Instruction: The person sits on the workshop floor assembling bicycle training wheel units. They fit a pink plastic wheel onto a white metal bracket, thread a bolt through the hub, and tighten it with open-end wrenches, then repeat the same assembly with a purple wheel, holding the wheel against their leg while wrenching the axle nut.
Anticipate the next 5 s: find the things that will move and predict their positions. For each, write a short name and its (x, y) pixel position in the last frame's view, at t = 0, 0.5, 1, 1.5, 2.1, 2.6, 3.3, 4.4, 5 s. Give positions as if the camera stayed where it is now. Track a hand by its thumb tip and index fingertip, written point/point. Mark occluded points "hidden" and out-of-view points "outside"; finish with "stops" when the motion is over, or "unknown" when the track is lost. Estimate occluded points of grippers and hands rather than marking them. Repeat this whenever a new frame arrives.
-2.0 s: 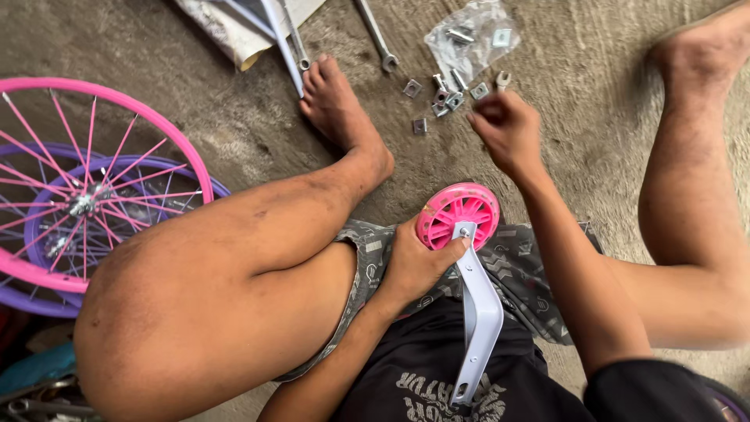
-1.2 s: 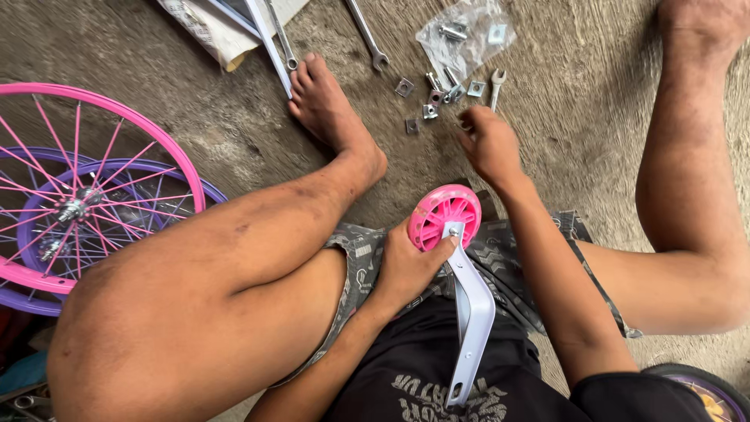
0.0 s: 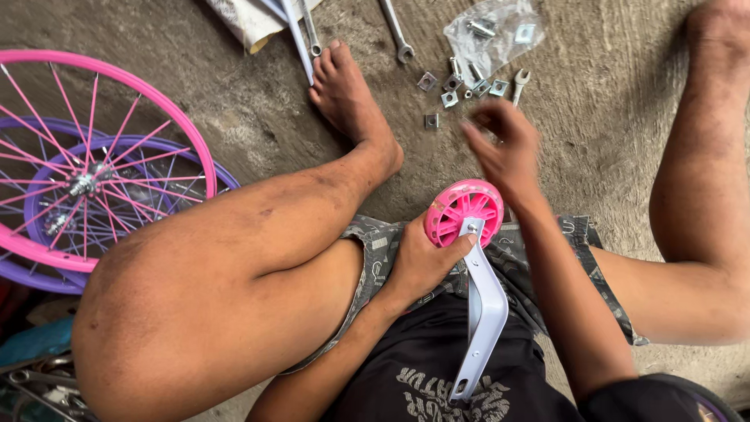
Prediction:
pink training wheel with white bracket: (468, 222) (475, 232) (479, 234) (482, 234) (482, 234) (483, 231) (488, 235) (481, 234) (481, 236)
small silver nut: (467, 146) (492, 238) (499, 242) (491, 243) (490, 244) (497, 235) (503, 241) (494, 240) (495, 244)
left hand: (477, 238)/(470, 210) (478, 249)/(470, 219) (483, 253)/(474, 221) (486, 252)/(476, 221) (485, 252)/(477, 221) (473, 250)/(474, 222) (473, 258)/(474, 216) (468, 254)/(470, 227) (467, 255)/(471, 228)
right hand: (462, 126)/(476, 111) (488, 246)/(506, 237) (499, 254)/(505, 231) (494, 260)/(492, 243) (496, 266)/(496, 245) (494, 254)/(501, 233) (499, 257)/(508, 242) (490, 254)/(500, 237) (500, 257)/(503, 239)

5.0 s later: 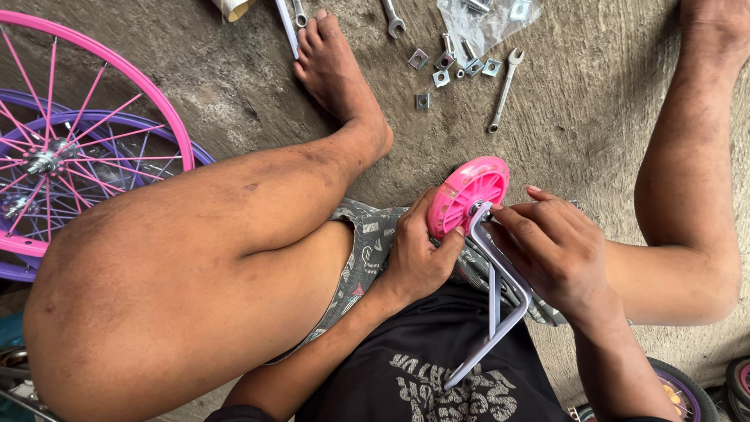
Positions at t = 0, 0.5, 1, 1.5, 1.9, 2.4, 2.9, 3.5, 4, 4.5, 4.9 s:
pink training wheel with white bracket: (472, 206) (473, 207) (475, 211) (476, 211) (475, 210) (471, 201) (471, 197) (479, 197) (477, 194) (478, 202) (491, 207)
long silver combination wrench: (389, 7) (389, 7) (389, 7) (389, 7) (389, 7) (389, 7) (389, 7) (389, 7) outside outside (541, 87)
left hand: (459, 227)/(462, 199) (459, 228)/(461, 197) (458, 228)/(460, 194) (457, 229)/(460, 192) (458, 228)/(461, 194) (456, 223)/(456, 187) (456, 220)/(455, 184) (459, 215)/(459, 186) (457, 220)/(468, 203) (473, 227)/(482, 200) (492, 234)/(496, 200)
right hand: (492, 227)/(497, 208) (483, 226)/(496, 212) (486, 239)/(500, 221) (485, 243)/(503, 224) (487, 238)/(501, 215) (483, 220)/(494, 201) (486, 219)/(499, 207) (512, 216)/(504, 194) (389, 7)/outside (418, 36)/(418, 19) (557, 116)/(551, 90)

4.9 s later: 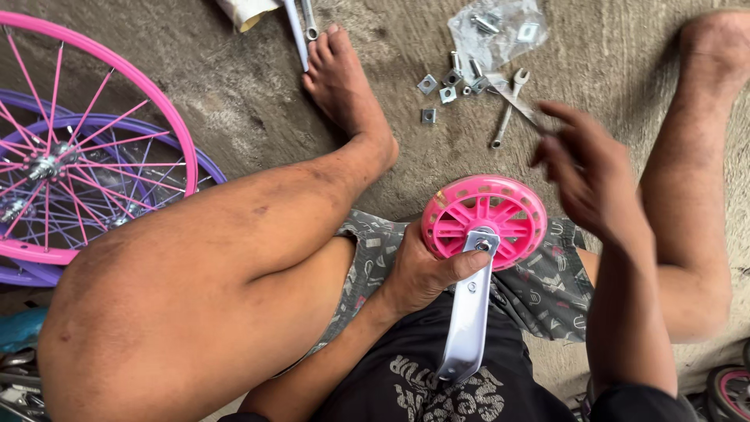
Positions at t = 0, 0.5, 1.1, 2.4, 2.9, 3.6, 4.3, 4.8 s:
pink training wheel with white bracket: (483, 232) (491, 230) (500, 241) (492, 266) (500, 313) (510, 329) (553, 381) (543, 375)
long silver combination wrench: (533, 120) (619, 274) (613, 267) hidden hidden (599, 148) (672, 267) (645, 273)
short silver combination wrench: (307, 12) (307, 12) (307, 12) (307, 12) (396, 53) (583, 139) (570, 296) (549, 296)
left hand: (484, 259)/(488, 225) (493, 256)/(492, 222) (496, 279)/(498, 234) (481, 302)/(499, 243) (464, 358)/(485, 286) (491, 362)/(469, 318) (529, 398)/(524, 332) (522, 390)/(525, 328)
right hand: (549, 144)/(544, 119) (668, 286)/(626, 260) (666, 270)/(616, 265) (367, 16)/(373, 2) unknown

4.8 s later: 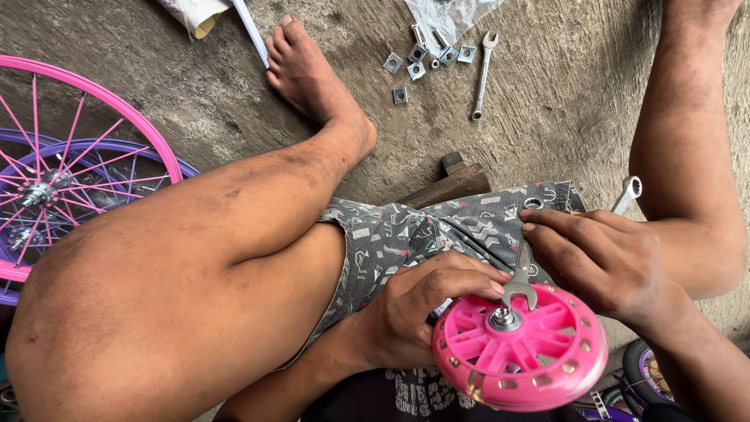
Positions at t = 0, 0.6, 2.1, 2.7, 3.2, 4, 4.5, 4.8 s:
pink training wheel with white bracket: (513, 335) (510, 340) (496, 332) (514, 351) (517, 351) (509, 339) stops
long silver combination wrench: (615, 213) (591, 215) (671, 215) (547, 219) (518, 215) (696, 232) (590, 218) (556, 220)
short silver combination wrench: (524, 254) (507, 268) (546, 276) (487, 280) (475, 279) (560, 278) (526, 269) (514, 269)
left hand: (496, 354)/(489, 287) (494, 356)/(488, 302) (481, 332)/(486, 291) (483, 341)/(492, 321) (490, 348)/(501, 322) (487, 336)/(494, 308) (485, 332)/(492, 315) (483, 338)/(491, 319)
right hand: (536, 242)/(536, 225) (529, 268)/(517, 238) (598, 265)/(577, 236) (502, 294)/(476, 249) (480, 301)/(458, 257) (590, 308)/(564, 260) (546, 275)/(534, 251) (525, 273)/(515, 254)

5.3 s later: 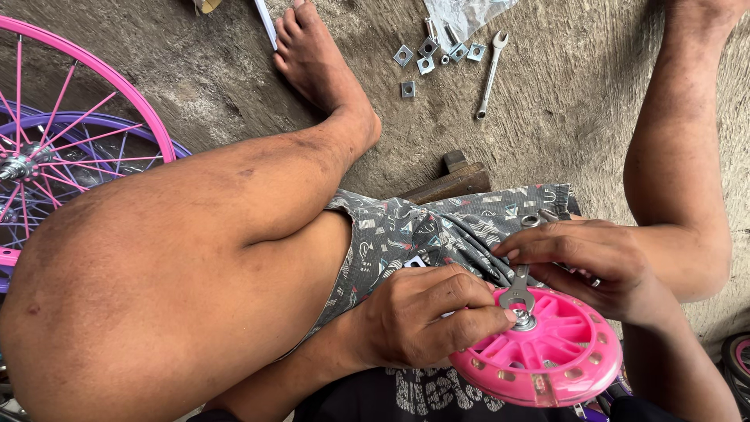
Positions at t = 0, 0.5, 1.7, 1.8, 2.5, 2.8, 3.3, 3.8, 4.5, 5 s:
pink training wheel with white bracket: (532, 336) (533, 339) (534, 343) (532, 340) (532, 344) (530, 346) (528, 349) (527, 362) (519, 350) (525, 343)
long silver combination wrench: (558, 223) (560, 223) (520, 223) (521, 224) (534, 223) (536, 222) (532, 226) (593, 231) (564, 223) (572, 213)
short silver combination wrench: (523, 268) (529, 269) (495, 283) (496, 282) (501, 280) (491, 262) (483, 263) (514, 255) (497, 248) (498, 236)
left hand: (504, 334)/(505, 316) (501, 335)/(505, 320) (504, 337)/(497, 317) (503, 335)/(495, 316) (503, 333)/(500, 322) (501, 335)/(526, 311) (499, 350)/(522, 320) (498, 350)/(531, 328) (494, 345)/(517, 310) (502, 339)/(526, 303)
right hand: (529, 273)/(524, 260) (532, 278)/(525, 257) (502, 287)/(489, 272) (501, 289)/(491, 272) (505, 287)/(493, 266) (504, 295)/(497, 264) (499, 305)/(487, 268) (519, 300)/(505, 263) (502, 301)/(487, 259) (506, 285)/(494, 249)

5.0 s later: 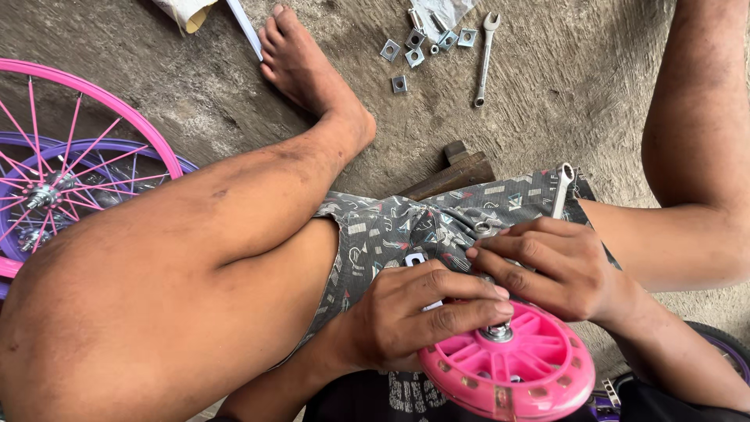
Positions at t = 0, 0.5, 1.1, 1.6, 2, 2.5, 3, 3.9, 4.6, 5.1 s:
pink training wheel with white bracket: (504, 347) (509, 352) (503, 354) (500, 360) (501, 357) (486, 326) (447, 242) (439, 236) (454, 239) (461, 248)
long silver combination wrench: (559, 207) (554, 213) (551, 220) (549, 222) (552, 222) hidden hidden (670, 184) (637, 227) (568, 240)
short silver combination wrench: (484, 234) (479, 242) (482, 250) (479, 250) (479, 248) hidden hidden (580, 227) hidden hidden
left hand: (484, 342)/(502, 307) (486, 340)/(503, 313) (483, 341)/(504, 315) (489, 362)/(511, 325) (490, 352)/(516, 325) (483, 347)/(498, 290) (461, 279)/(450, 214) (444, 271)/(447, 218) (459, 273)/(460, 239) (459, 289)/(466, 251)
right hand: (494, 284)/(478, 248) (493, 290)/(475, 255) (495, 296)/(479, 258) (493, 298)/(479, 263) (492, 296)/(478, 265) (487, 285)/(472, 248) (486, 231)/(482, 228) (635, 203)/(622, 204) (610, 256)/(588, 219) (578, 272)/(514, 227)

